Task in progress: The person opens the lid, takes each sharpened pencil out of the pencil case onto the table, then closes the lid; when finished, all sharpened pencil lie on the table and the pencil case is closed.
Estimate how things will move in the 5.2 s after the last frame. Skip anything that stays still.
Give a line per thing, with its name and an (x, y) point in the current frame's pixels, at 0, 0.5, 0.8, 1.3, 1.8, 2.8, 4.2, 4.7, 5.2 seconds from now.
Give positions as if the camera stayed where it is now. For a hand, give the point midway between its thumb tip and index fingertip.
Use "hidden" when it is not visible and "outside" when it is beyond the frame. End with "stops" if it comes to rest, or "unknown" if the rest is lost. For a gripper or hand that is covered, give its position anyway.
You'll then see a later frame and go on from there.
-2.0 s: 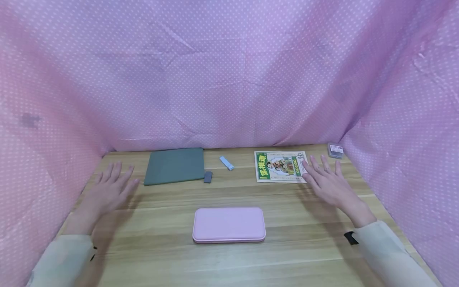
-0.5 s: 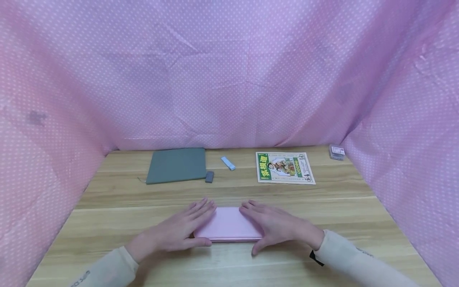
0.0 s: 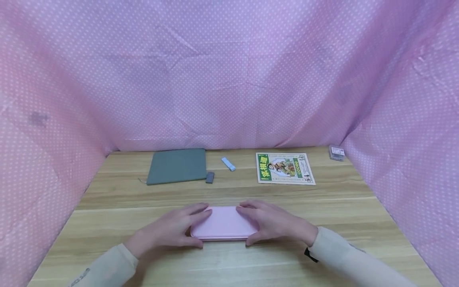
pink pencil case: (226, 223) (223, 219) (223, 218) (223, 218) (223, 218) (224, 218) (223, 208) stops
left hand: (205, 230) (201, 223) (201, 223) (201, 224) (202, 225) (200, 219) (193, 207) stops
right hand: (239, 228) (238, 222) (238, 222) (238, 223) (238, 223) (241, 208) (254, 201) (253, 202) (243, 200)

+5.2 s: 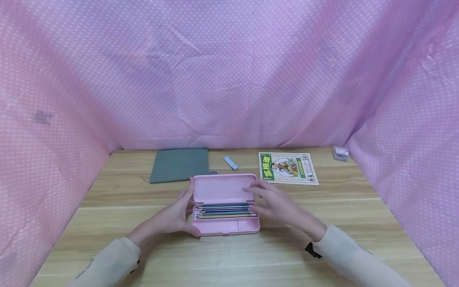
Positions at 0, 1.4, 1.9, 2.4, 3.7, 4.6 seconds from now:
teal pencil: hidden hidden hidden (223, 212) (276, 191) (289, 192)
right hand: (245, 201) (233, 216) (233, 211) (234, 211) (287, 194) (298, 195)

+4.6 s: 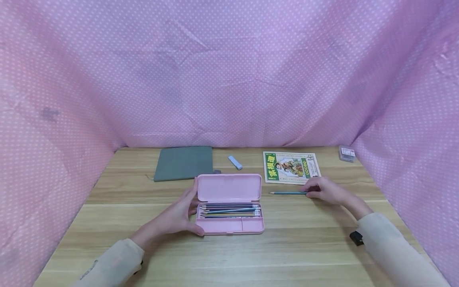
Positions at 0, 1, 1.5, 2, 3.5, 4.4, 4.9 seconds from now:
right hand: (304, 195) (304, 194) (293, 185) (257, 203) (238, 213) stops

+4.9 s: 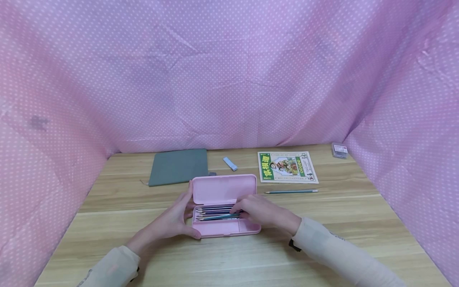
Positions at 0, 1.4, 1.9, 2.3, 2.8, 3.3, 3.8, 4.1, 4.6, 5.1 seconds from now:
teal pencil: (224, 217) (229, 212) (252, 202) (278, 198) (290, 198) stops
right hand: (233, 217) (235, 214) (263, 205) (287, 201) (297, 200) (298, 199) (298, 198) (298, 198) (298, 198) (285, 197)

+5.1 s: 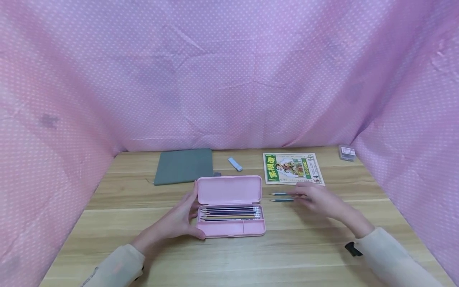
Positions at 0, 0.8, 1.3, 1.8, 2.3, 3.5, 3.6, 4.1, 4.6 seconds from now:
yellow pencil: (231, 217) (231, 217) (231, 217) (231, 217) (229, 214) (230, 211) (231, 209) (246, 197) (287, 196)
right hand: (291, 199) (241, 212) (237, 214) (236, 217) (236, 215) (236, 212) (236, 211) (257, 202) (294, 200)

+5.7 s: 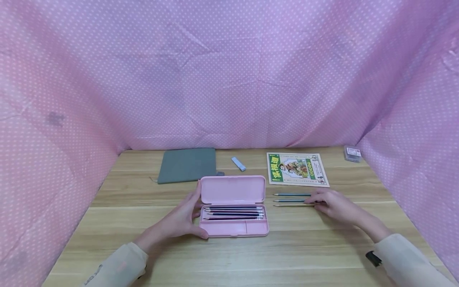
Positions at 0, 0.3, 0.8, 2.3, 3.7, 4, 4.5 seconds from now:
right hand: (310, 207) (310, 207) (307, 204) (244, 214) stops

